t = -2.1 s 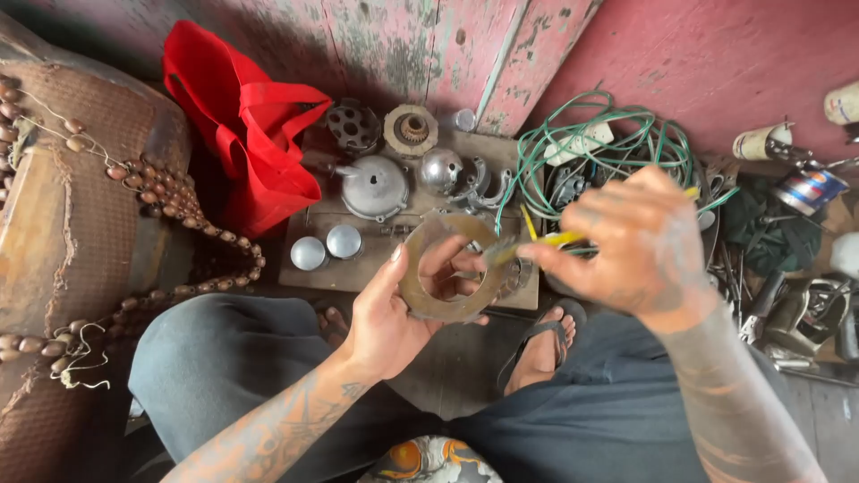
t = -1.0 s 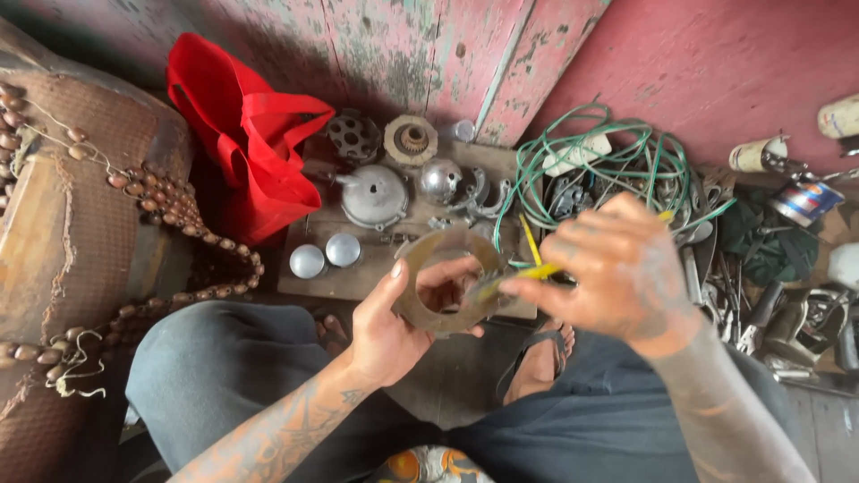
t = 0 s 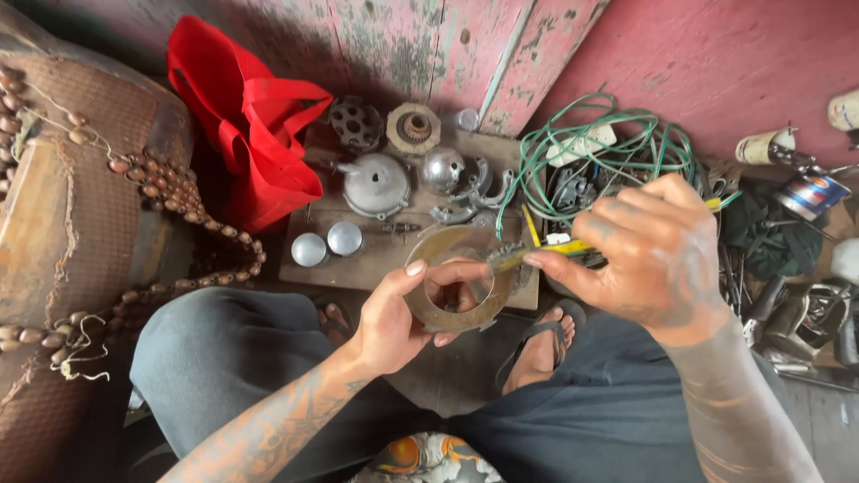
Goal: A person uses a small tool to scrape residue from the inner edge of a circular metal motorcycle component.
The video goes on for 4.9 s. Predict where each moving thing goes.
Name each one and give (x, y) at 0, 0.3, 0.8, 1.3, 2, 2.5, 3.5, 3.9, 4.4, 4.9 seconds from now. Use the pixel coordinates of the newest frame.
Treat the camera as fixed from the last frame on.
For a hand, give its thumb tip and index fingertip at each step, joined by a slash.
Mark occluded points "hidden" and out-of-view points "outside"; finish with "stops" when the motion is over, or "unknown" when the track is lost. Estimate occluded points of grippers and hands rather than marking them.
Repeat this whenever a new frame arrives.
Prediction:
metal clutch plate ring: (458, 279) (464, 286) (468, 291) (470, 301) (468, 303) (470, 303) (436, 254) (441, 251) (439, 253) (465, 274)
yellow-handled wire brush: (577, 247) (561, 248) (551, 252) (521, 262) (533, 250) (535, 248) (539, 254) (535, 256) (557, 248) (564, 222)
left hand: (419, 262)/(491, 276) (441, 280)/(496, 292) (404, 259)/(506, 292) (406, 265)/(505, 306) (393, 269)/(500, 299) (393, 267)/(501, 305) (384, 222)/(466, 238) (388, 228)/(460, 228) (419, 245)/(470, 248) (418, 265)/(471, 289)
right hand: (524, 257)/(592, 252) (506, 267)/(569, 254) (497, 265)/(567, 259) (468, 282)/(531, 266) (485, 267)/(552, 259) (486, 263)/(555, 257) (485, 272)/(545, 259) (482, 272)/(543, 260) (508, 256)/(573, 256) (609, 204)/(559, 232)

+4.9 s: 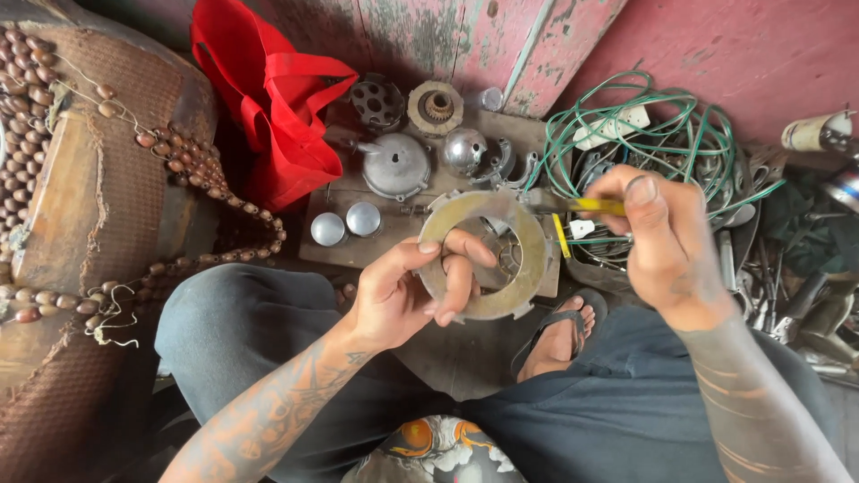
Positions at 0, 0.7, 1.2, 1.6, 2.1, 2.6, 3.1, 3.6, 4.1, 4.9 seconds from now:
metal clutch plate ring: (483, 256) (522, 189) (458, 245) (451, 267) (463, 281) (467, 285) (448, 255) (451, 260) (458, 262) (454, 251)
yellow-handled wire brush: (591, 204) (597, 215) (555, 279) (586, 239) (594, 233) (598, 212) (573, 260) (543, 281) (548, 270) (549, 278)
left hand: (434, 246)/(489, 272) (421, 225)/(495, 209) (412, 275)/(466, 166) (459, 371)/(432, 192) (481, 375)/(442, 232) (493, 366)/(439, 254) (482, 344)/(407, 222) (490, 346)/(396, 238) (493, 348)/(411, 230) (488, 342)/(403, 215)
right hand: (641, 184)/(584, 215) (557, 210)/(560, 214) (529, 305)/(512, 234) (560, 258)/(562, 245) (561, 258)/(568, 239) (559, 231)/(594, 221) (542, 283)/(565, 263) (515, 308)/(535, 286) (518, 293)/(544, 270) (520, 302)/(542, 277)

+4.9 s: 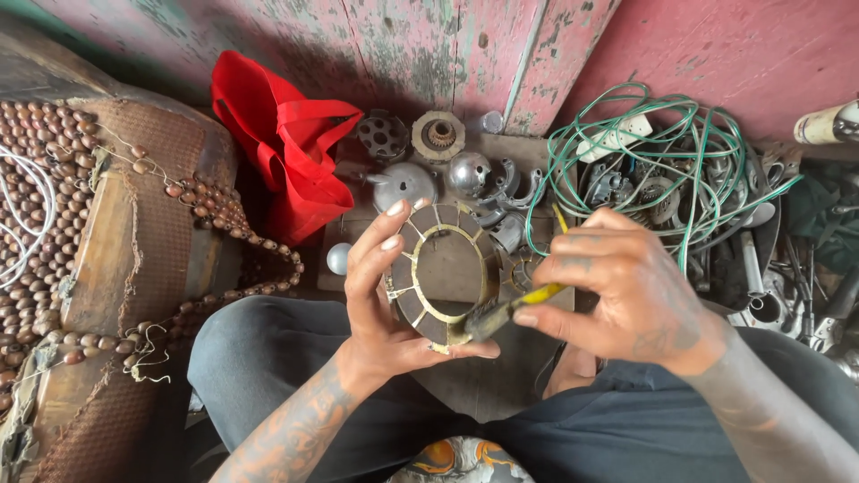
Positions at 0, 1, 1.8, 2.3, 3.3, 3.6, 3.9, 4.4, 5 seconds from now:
metal clutch plate ring: (446, 274) (416, 245) (515, 307) (510, 339) (493, 301) (501, 313) (491, 308) (477, 290) (479, 290)
yellow-handled wire brush: (544, 293) (610, 216) (567, 236) (555, 257) (577, 224) (562, 241) (590, 197) (574, 202) (564, 225)
left hand: (487, 358)/(394, 244) (438, 298)/(374, 194) (443, 313)/(529, 300) (440, 319)/(548, 308) (473, 362)/(489, 225) (481, 373)/(500, 234) (469, 374)/(489, 232) (455, 343)/(470, 215) (455, 347)/(472, 215)
right hand: (517, 318)/(538, 293) (582, 221)/(586, 230) (540, 260)/(542, 269) (523, 282)/(539, 302) (553, 238)/(588, 254) (548, 249)/(554, 269) (586, 207)/(568, 231) (586, 209)/(540, 219) (589, 221)/(544, 228)

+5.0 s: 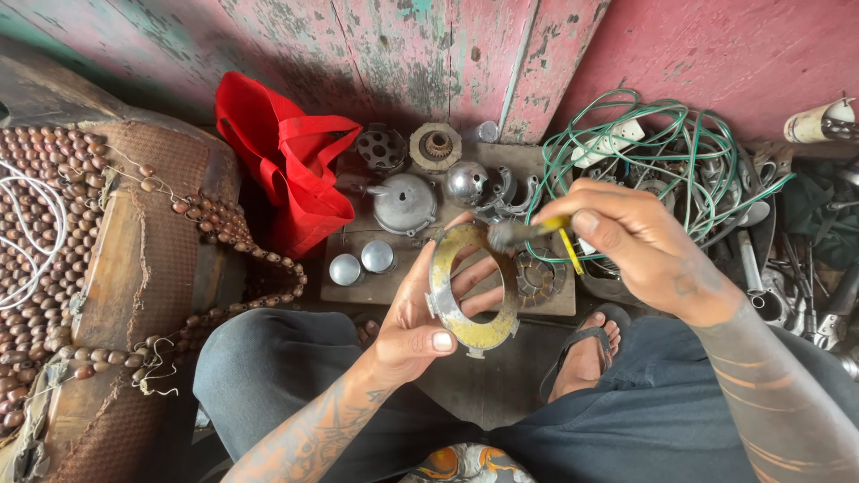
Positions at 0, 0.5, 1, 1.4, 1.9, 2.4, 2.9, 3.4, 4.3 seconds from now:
metal clutch plate ring: (474, 287) (485, 291) (492, 295) (502, 306) (501, 318) (496, 320) (497, 322) (496, 318) (498, 326)
yellow-handled wire brush: (554, 223) (554, 226) (552, 233) (561, 228) (561, 245) (575, 231) (569, 238) (548, 272) (569, 243)
left hand: (452, 341)/(466, 216) (472, 345)/(479, 225) (480, 348)/(486, 226) (490, 349)/(512, 247) (476, 341)/(515, 263) (472, 320)/(516, 289) (466, 308)/(526, 293) (461, 297)/(519, 288) (462, 303)/(530, 321)
right hand: (577, 217)/(535, 226) (539, 226)/(542, 248) (549, 229)/(557, 256) (541, 233)/(545, 243) (534, 260)/(555, 270) (546, 249)/(566, 245) (541, 259)/(562, 254) (523, 299)/(543, 276) (541, 266)/(559, 253)

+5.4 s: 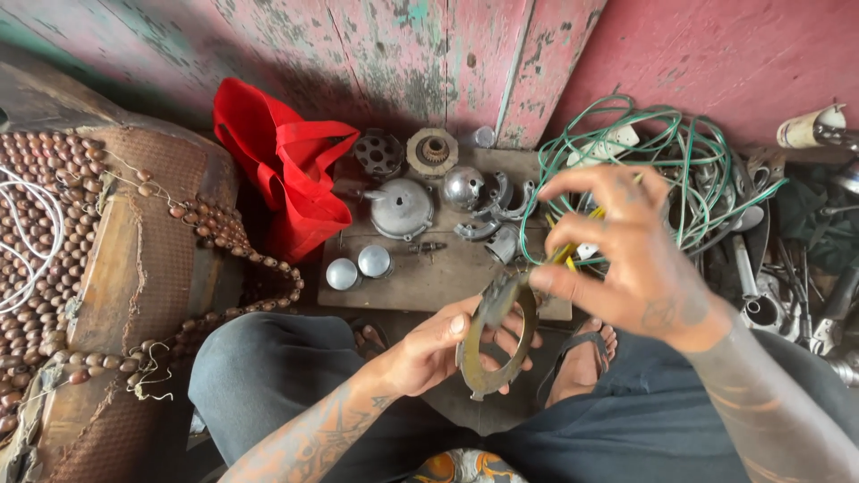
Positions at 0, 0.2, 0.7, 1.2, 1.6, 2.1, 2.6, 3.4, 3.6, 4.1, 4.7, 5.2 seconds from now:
yellow-handled wire brush: (562, 252) (570, 241) (557, 254) (540, 281) (564, 252) (549, 271) (540, 289) (559, 264) (557, 260) (541, 286) (543, 277) (555, 266)
left hand: (470, 321)/(526, 323) (468, 316)/(526, 314) (464, 315)/(523, 307) (465, 316)/(519, 308) (466, 316)/(524, 308) (470, 318)/(521, 316) (469, 320)/(519, 316) (469, 320)/(521, 317) (467, 316)/(521, 316) (467, 324)/(524, 308) stops
right hand: (534, 279)/(557, 263) (544, 261)/(561, 251) (529, 279)/(554, 265) (517, 309)/(535, 283) (534, 276)/(556, 260) (522, 303)/(544, 274) (514, 326)/(536, 295) (530, 294)/(554, 266) (529, 289)/(552, 266) (518, 320)/(537, 285) (523, 302)/(541, 279) (523, 293)/(548, 273)

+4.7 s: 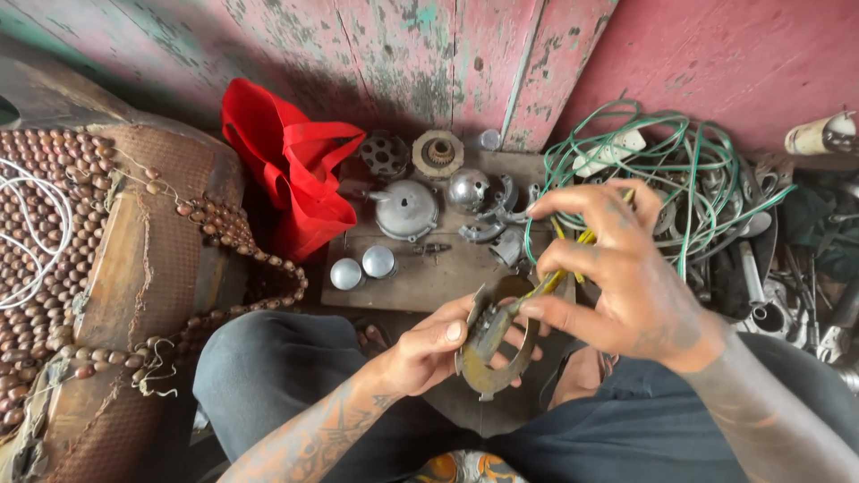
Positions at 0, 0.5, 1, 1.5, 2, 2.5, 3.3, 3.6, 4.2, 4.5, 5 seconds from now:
yellow-handled wire brush: (549, 280) (560, 269) (573, 247) (574, 245) (560, 261) (553, 263) (563, 251) (569, 245) (565, 249) (569, 247) (550, 279)
left hand: (467, 330)/(528, 308) (465, 334)/(530, 307) (463, 332)/(525, 317) (462, 329)/(525, 310) (454, 316)/(533, 302) (451, 309)/(531, 301) (457, 317)/(532, 310) (462, 320)/(536, 307) (464, 326)/(531, 320) (468, 331)/(536, 313) (466, 332)/(534, 308)
right hand: (528, 306)/(546, 282) (529, 296)/(554, 276) (543, 273)/(563, 262) (543, 268)/(565, 257) (528, 285)/(552, 270) (525, 285)/(551, 271) (531, 271)/(558, 259) (533, 275)/(559, 263) (536, 271)/(561, 259) (541, 270)/(562, 261) (518, 309)/(543, 288)

